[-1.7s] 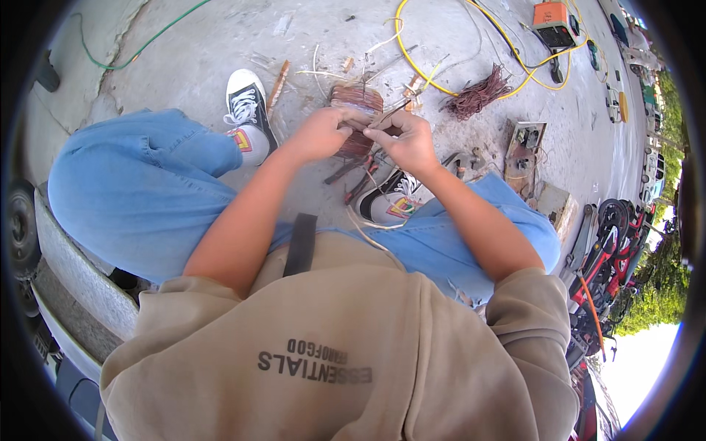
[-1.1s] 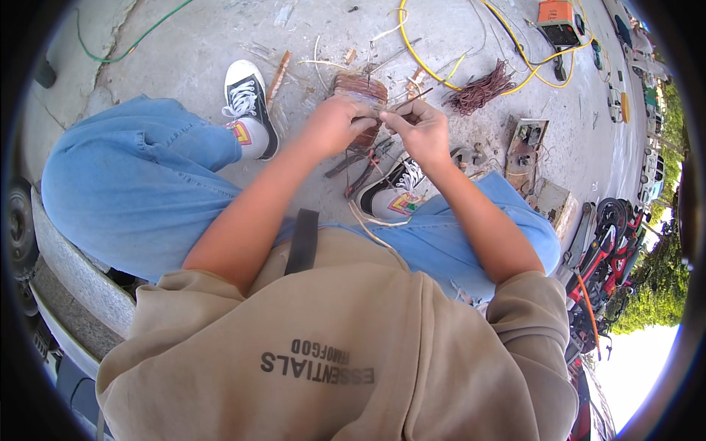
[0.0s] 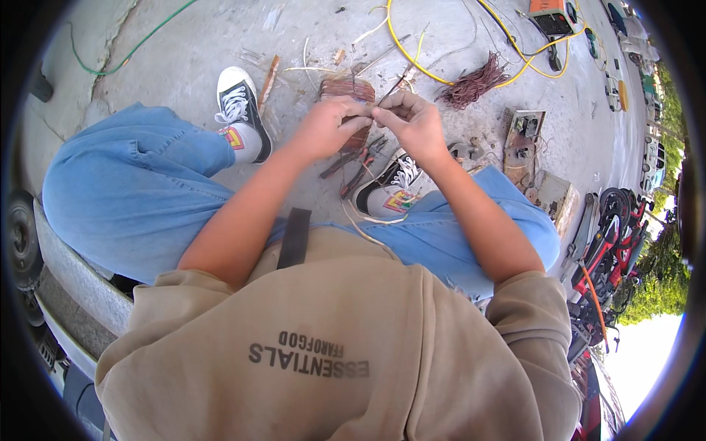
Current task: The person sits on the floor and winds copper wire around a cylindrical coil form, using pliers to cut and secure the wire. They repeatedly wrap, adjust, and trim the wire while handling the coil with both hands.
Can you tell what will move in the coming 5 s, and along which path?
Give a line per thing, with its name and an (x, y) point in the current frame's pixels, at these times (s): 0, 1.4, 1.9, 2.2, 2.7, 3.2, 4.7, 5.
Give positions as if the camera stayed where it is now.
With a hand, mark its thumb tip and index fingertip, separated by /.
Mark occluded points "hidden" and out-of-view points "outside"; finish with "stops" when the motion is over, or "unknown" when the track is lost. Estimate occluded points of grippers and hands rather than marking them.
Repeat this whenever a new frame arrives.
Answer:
red and black pliers: (357, 161) (357, 161) (357, 161) (357, 161) (357, 161) (357, 161) (467, 142) (536, 101)
copper wire strand: (382, 100) (384, 103) (381, 95) (370, 88) (365, 82) (349, 50) (334, 42) (347, 43)
left hand: (365, 122)/(367, 116) (331, 110)/(334, 104) (345, 121)/(347, 111) (347, 107)/(345, 103) (350, 110)/(346, 107) (354, 73)/(348, 75) (349, 59)/(350, 64) (357, 66)/(355, 69)
right hand: (377, 108)/(380, 108) (394, 76)/(390, 86) (402, 65)/(394, 67) (370, 103)/(369, 97) (360, 90)/(362, 94) (371, 176)/(376, 181) (467, 162)/(465, 143) (537, 148)/(542, 111)

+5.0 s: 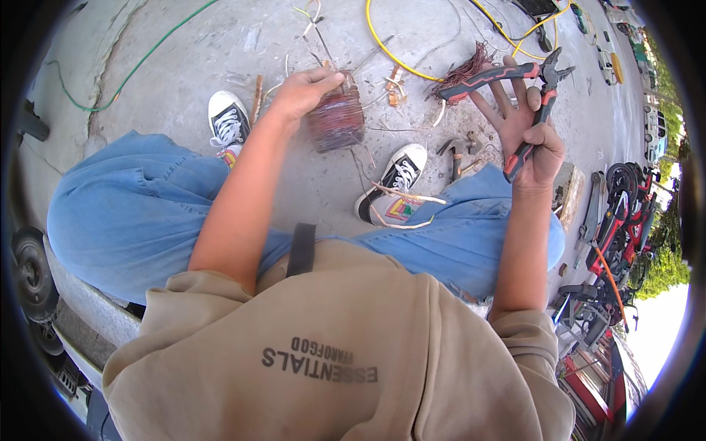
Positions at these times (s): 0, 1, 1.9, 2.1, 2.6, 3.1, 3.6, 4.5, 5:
copper wire coil: (335, 112) (332, 115) (330, 113) (330, 113) (335, 122) (338, 132) (338, 130) (339, 132) (354, 115)
red and black pliers: (523, 94) (360, 130) (355, 132) (337, 178) (335, 209) stops
copper wire strand: (328, 55) (326, 55) (283, 54) (252, 69) (261, 81) (277, 113) (272, 113) (279, 116) (333, 140)
left hand: (341, 77)/(340, 80) (340, 78)/(339, 79) (283, 59)/(290, 64) (251, 74)/(260, 75) (256, 87)/(269, 94) (281, 119)/(295, 128) (304, 135)/(312, 130) (309, 142)/(310, 137) (326, 149)/(332, 145)
right hand: (531, 142)/(532, 102) (382, 151)/(357, 135) (370, 156)/(355, 147) (360, 197)/(358, 193) (353, 123)/(364, 117) (385, 124)/(390, 130) (366, 121)/(368, 119) (361, 119)/(359, 118) (356, 182)/(353, 174)

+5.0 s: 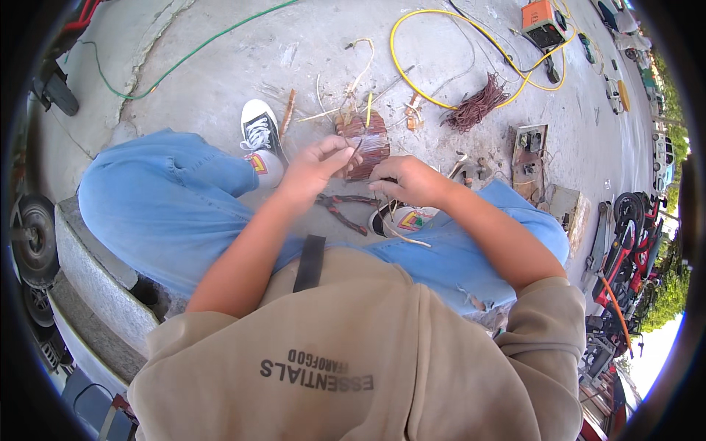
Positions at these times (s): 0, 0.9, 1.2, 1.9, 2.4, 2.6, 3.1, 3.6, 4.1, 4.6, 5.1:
copper wire strand: (356, 149) (389, 160) (391, 160) (413, 146) (415, 153) (414, 151) (413, 157) (414, 156) (413, 144) (410, 159) (399, 140)
left hand: (350, 156)/(355, 154) (381, 177)/(387, 172) (383, 176)/(393, 168) (403, 148)/(402, 149) (404, 150)/(401, 151) (403, 149)/(401, 151) (406, 151)/(409, 162) (406, 152)/(408, 163) (402, 148)/(405, 151) (401, 155)/(397, 156) (394, 136)/(400, 137)
right hand: (374, 190)/(372, 183) (403, 145)/(405, 140) (407, 149)/(404, 139) (437, 156)/(424, 138) (436, 151)/(429, 141) (438, 150)/(431, 140) (423, 160)/(428, 141) (422, 154)/(418, 142) (440, 136)/(432, 127) (430, 146)/(424, 137) (384, 176)/(381, 172)

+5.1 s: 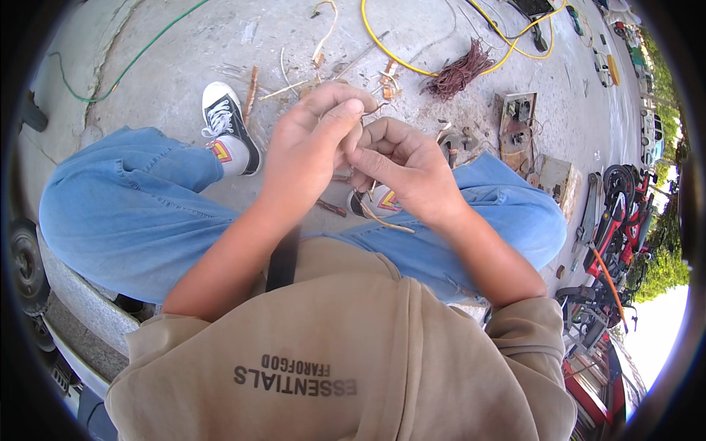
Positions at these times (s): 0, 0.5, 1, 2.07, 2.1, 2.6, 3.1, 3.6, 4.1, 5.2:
copper wire coil: (341, 78) (341, 78) (341, 78) (341, 78) (341, 78) (341, 78) (341, 78) (333, 119) (331, 123) (326, 101)
copper wire strand: (370, 112) (361, 105) (358, 111) (367, 141) (367, 141) (352, 143) (400, 115) (376, 106) (359, 104) (275, 117)
left hand: (362, 108)/(371, 108) (345, 98)/(360, 99) (349, 106)/(356, 102) (349, 108)/(360, 117) (349, 109)/(359, 116) (325, 90)/(335, 96) (215, 50)/(262, 47) (298, 129)/(304, 125) (304, 129)/(309, 125) (265, 136)/(264, 137)
right hand: (354, 157)/(351, 152) (357, 155)/(359, 155) (367, 151)/(374, 155) (372, 154)/(369, 152) (372, 155)/(370, 153) (365, 148)/(365, 157) (424, 90)/(427, 100) (386, 106)/(392, 109) (349, 110)/(340, 110) (331, 74)/(338, 83)

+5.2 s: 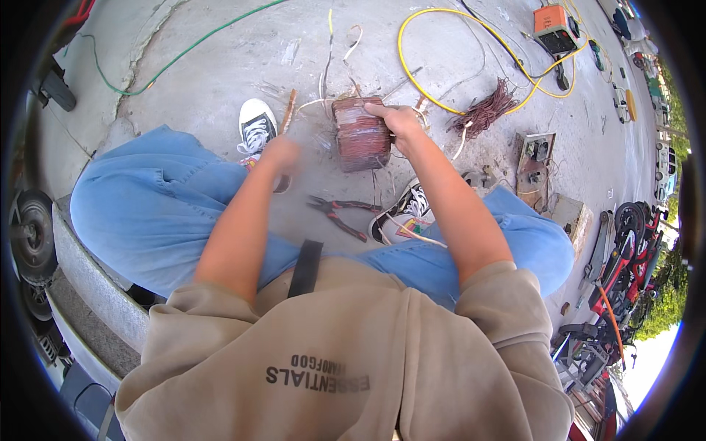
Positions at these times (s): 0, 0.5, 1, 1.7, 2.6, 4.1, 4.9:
copper wire coil: (362, 133) (368, 130) (371, 157) (371, 157) (371, 157) (371, 157) (361, 156)
copper wire strand: (309, 138) (225, 98) (193, 42) (475, 120) (441, 119) (404, 138) (395, 132)
left hand: (297, 155)/(296, 156) (191, 108)/(193, 100) (93, 47)/(107, 26) (448, 116)/(444, 122) (410, 100)/(400, 117) (364, 91)/(364, 97) (330, 159)/(337, 160)
right hand: (368, 107)/(373, 115) (381, 97)/(380, 110) (387, 119)/(393, 120) (538, 110)/(540, 117) (457, 123)/(462, 127) (420, 127)/(419, 132) (385, 142)/(381, 140)

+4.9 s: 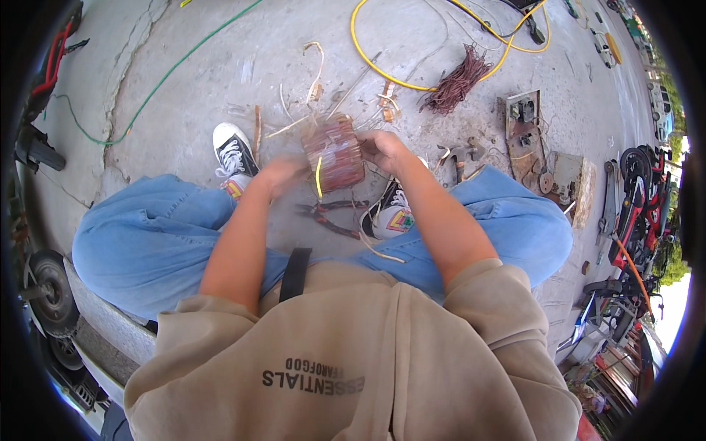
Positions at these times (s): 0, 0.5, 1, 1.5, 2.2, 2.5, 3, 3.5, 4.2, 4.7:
copper wire strand: (364, 123) (366, 123) (370, 124) (365, 136) (302, 176) (292, 167) (293, 157) (335, 102) (378, 147) (357, 134)
left hand: (306, 165)/(314, 164) (307, 165)/(314, 165) (307, 162)/(314, 160) (308, 158)/(313, 154) (305, 173)/(304, 182) (277, 181)/(272, 182) (288, 167)/(278, 171) (333, 77)/(315, 79) (305, 149)/(312, 146) (307, 152)/(314, 148)
right hand: (356, 136)/(352, 135) (372, 128)/(367, 116) (379, 107)/(374, 113) (362, 125)/(355, 130) (349, 124)/(350, 136) (356, 124)/(363, 135) (353, 175)/(337, 122) (352, 141)/(351, 136) (395, 159)/(397, 160) (361, 146)/(357, 142)

